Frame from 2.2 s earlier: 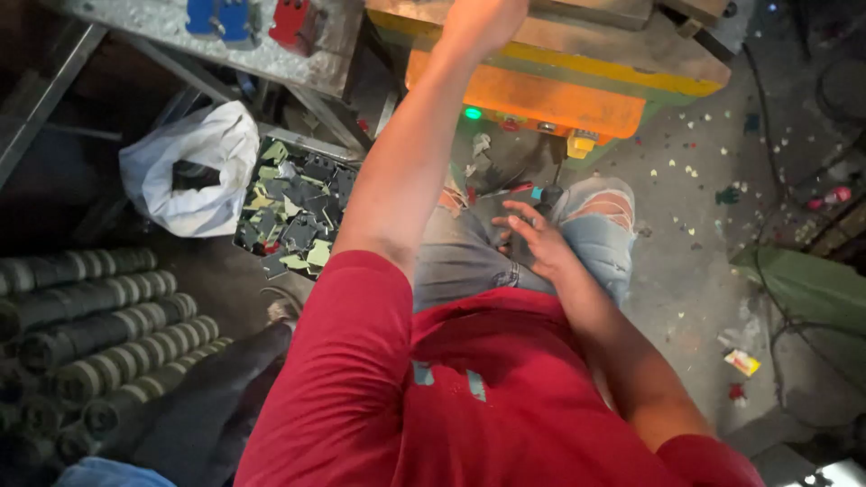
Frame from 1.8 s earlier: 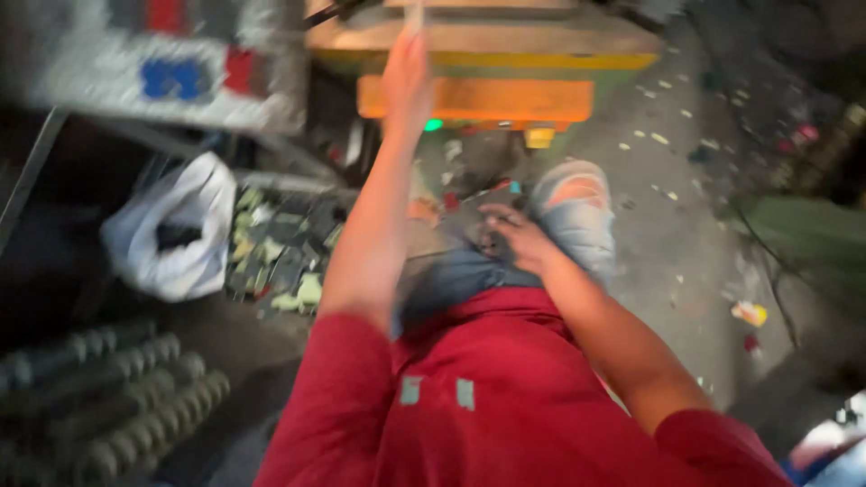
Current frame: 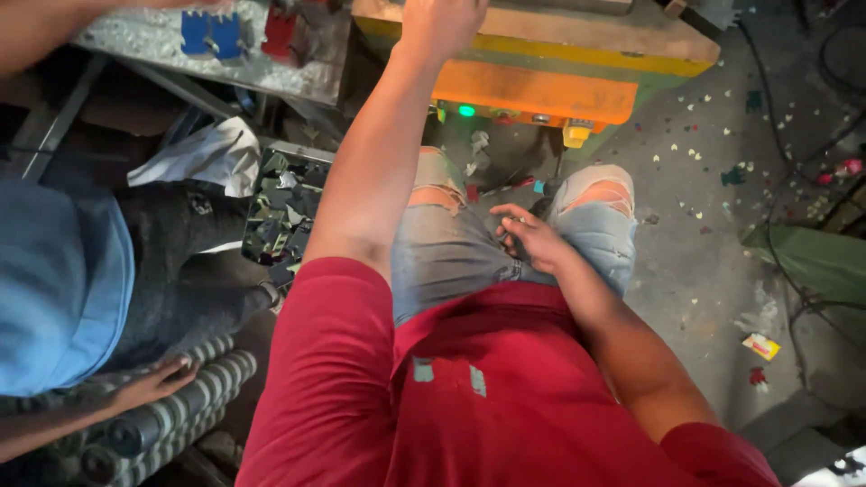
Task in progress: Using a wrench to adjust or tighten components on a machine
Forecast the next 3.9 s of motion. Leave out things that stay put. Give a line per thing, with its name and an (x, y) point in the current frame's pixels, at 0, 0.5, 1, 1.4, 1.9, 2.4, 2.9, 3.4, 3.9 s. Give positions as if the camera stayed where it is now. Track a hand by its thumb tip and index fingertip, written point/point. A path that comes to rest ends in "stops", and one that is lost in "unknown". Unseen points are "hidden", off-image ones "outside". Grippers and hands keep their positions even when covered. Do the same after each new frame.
long metal pickup tool with red grip: hidden hidden hidden (351, 126) (320, 298) (431, 238) (505, 28) (481, 44) (461, 56)
stack of dark gray notched plates: (518, 237) (515, 234) (512, 232) (521, 234) (506, 214) (487, 213) (530, 244) (524, 250) (519, 243)
right hand: (505, 221)/(494, 210) (503, 219)/(492, 208) (505, 218)/(494, 206) (528, 227)/(513, 193) (524, 199)/(502, 169) (506, 208)/(491, 167) (542, 218)/(532, 201) (520, 224)/(514, 211) (520, 220)/(513, 210)

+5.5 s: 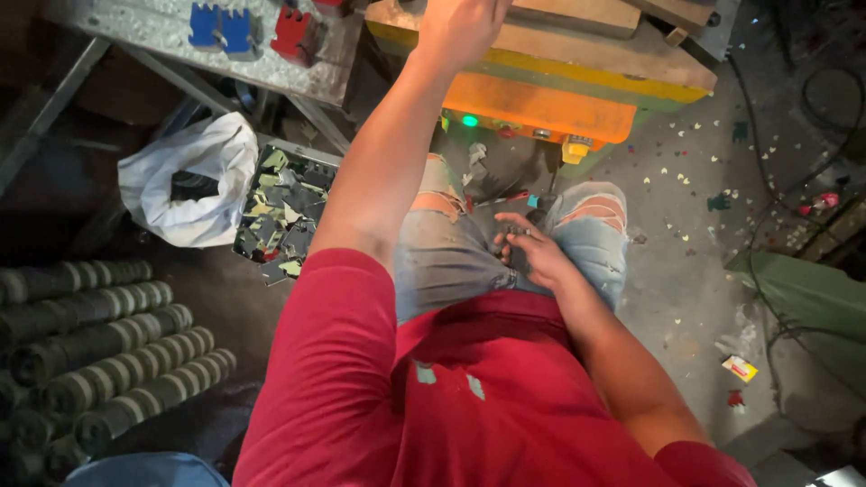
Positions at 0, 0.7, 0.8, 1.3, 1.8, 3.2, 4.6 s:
long metal pickup tool with red grip: hidden hidden hidden hidden (385, 98) (512, 186) hidden
stack of dark gray notched plates: (516, 249) (515, 241) (515, 245) (521, 246) (535, 230) (557, 224) (525, 241)
right hand: (509, 241)/(498, 217) (511, 241)/(499, 217) (511, 242)/(500, 217) (521, 240)/(510, 208) (554, 217)/(539, 190) (577, 203)/(575, 179) (529, 228)/(524, 206)

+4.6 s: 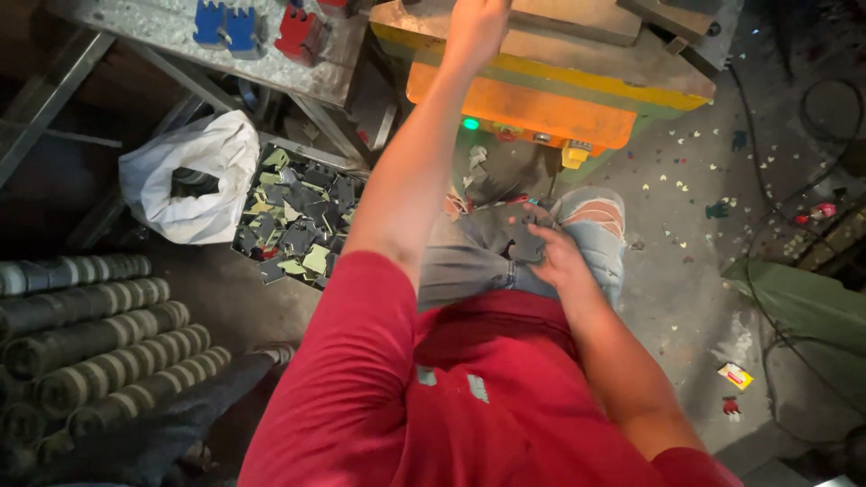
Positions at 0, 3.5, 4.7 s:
stack of dark gray notched plates: (526, 239) (528, 249) (513, 200)
right hand: (531, 226)/(528, 204) (540, 220)/(523, 215) (539, 168)/(514, 150)

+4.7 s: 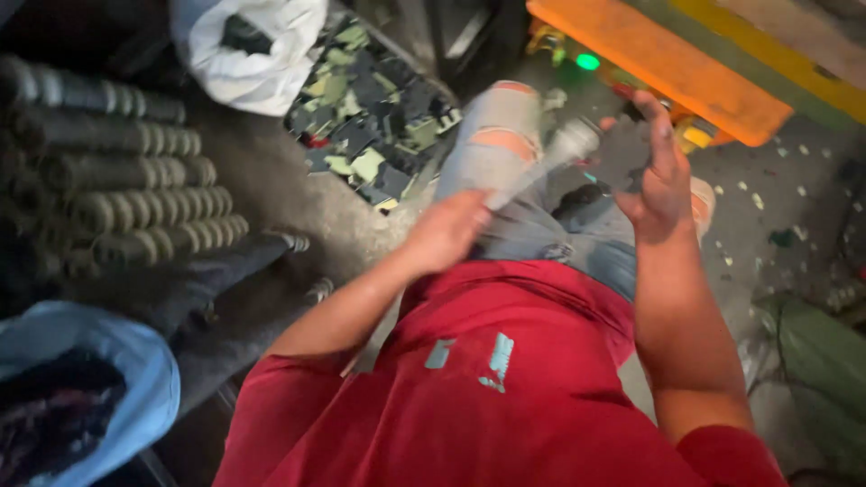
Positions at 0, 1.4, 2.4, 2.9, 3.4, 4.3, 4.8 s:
long metal pickup tool with red grip: (537, 169) outside (690, 9) hidden hidden (339, 124) (648, 76)
stack of dark gray notched plates: (624, 156) (602, 220) (627, 220) (617, 213) (618, 214) (603, 169) (664, 189)
left hand: (478, 212)/(485, 201) outside (633, 67)/(644, 34) outside outside (352, 163)/(352, 159) (587, 132)/(599, 97)
right hand: (672, 126)/(647, 99) (614, 195)/(608, 184) (653, 220)/(640, 182) (642, 206)/(630, 178) (641, 208)/(631, 178) (627, 155)/(627, 125) (703, 176)/(693, 150)

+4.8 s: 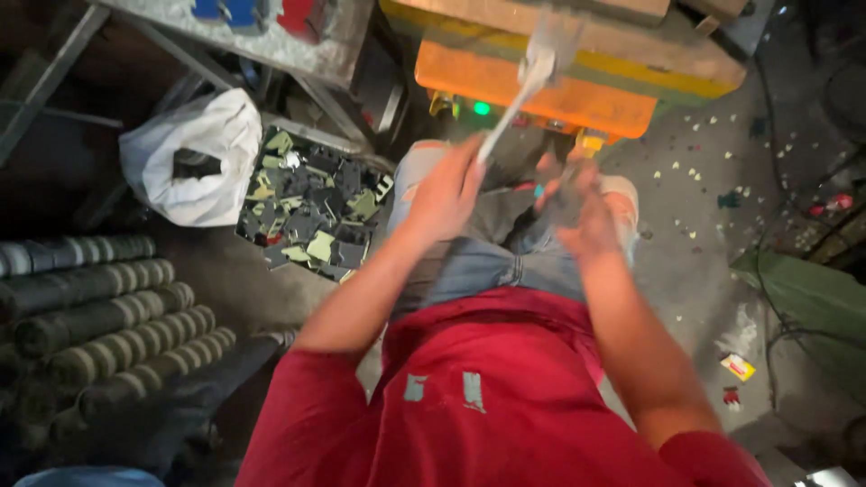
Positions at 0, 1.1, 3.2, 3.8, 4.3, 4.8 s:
long metal pickup tool with red grip: (511, 111) (520, 28) hidden (247, 222) (299, 248) (504, 137)
stack of dark gray notched plates: (564, 198) (532, 237) (537, 229) (529, 219) (530, 203) (565, 206)
left hand: (479, 169)/(480, 138) (512, 74)/(514, 45) (507, 8)/(511, 4) (278, 247)/(277, 244) (324, 283)/(325, 271) (478, 191)/(480, 167)
right hand: (589, 179)/(577, 158) (532, 221)/(526, 205) (553, 220)/(544, 192) (544, 203)/(534, 176) (543, 183)/(531, 157) (588, 178)/(573, 165)

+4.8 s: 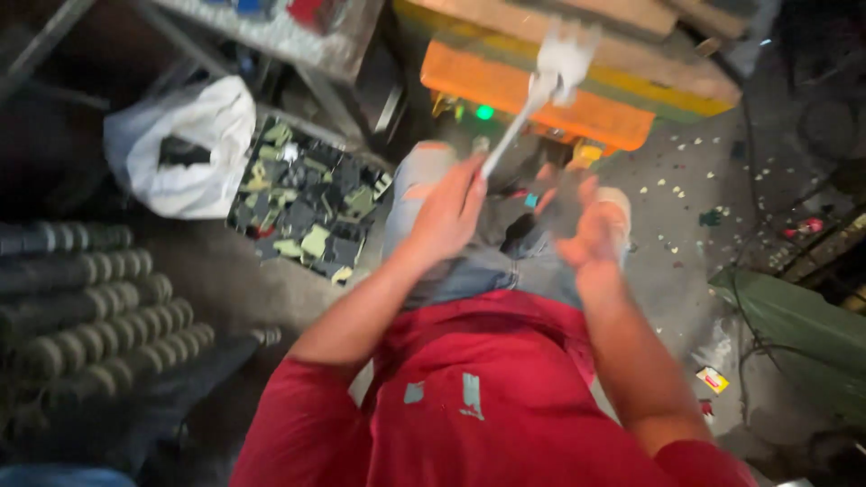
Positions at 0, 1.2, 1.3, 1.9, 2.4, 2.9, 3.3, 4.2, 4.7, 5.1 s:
long metal pickup tool with red grip: (511, 130) (517, 78) (521, 91) (556, 47) (545, 36) (532, 25) (318, 207) (528, 123) hidden hidden
stack of dark gray notched plates: (564, 204) (579, 203) (588, 203) (546, 229) (551, 234) (542, 231) (539, 212) (573, 214) (542, 241) (537, 240)
left hand: (483, 182)/(485, 158) (505, 134)/(506, 106) (503, 148)/(507, 115) (527, 95)/(533, 70) (542, 1)/outside (517, 46)/(521, 48) (331, 250)/(325, 242) (496, 167)/(500, 148) outside outside
right hand: (588, 178)/(575, 164) (596, 203)/(592, 167) (607, 205)/(600, 164) (571, 220)/(556, 192) (575, 217)/(556, 200) (563, 219)/(548, 195) (557, 198)/(542, 178) (605, 179)/(584, 174) (552, 217)/(541, 202) (546, 217)/(535, 202)

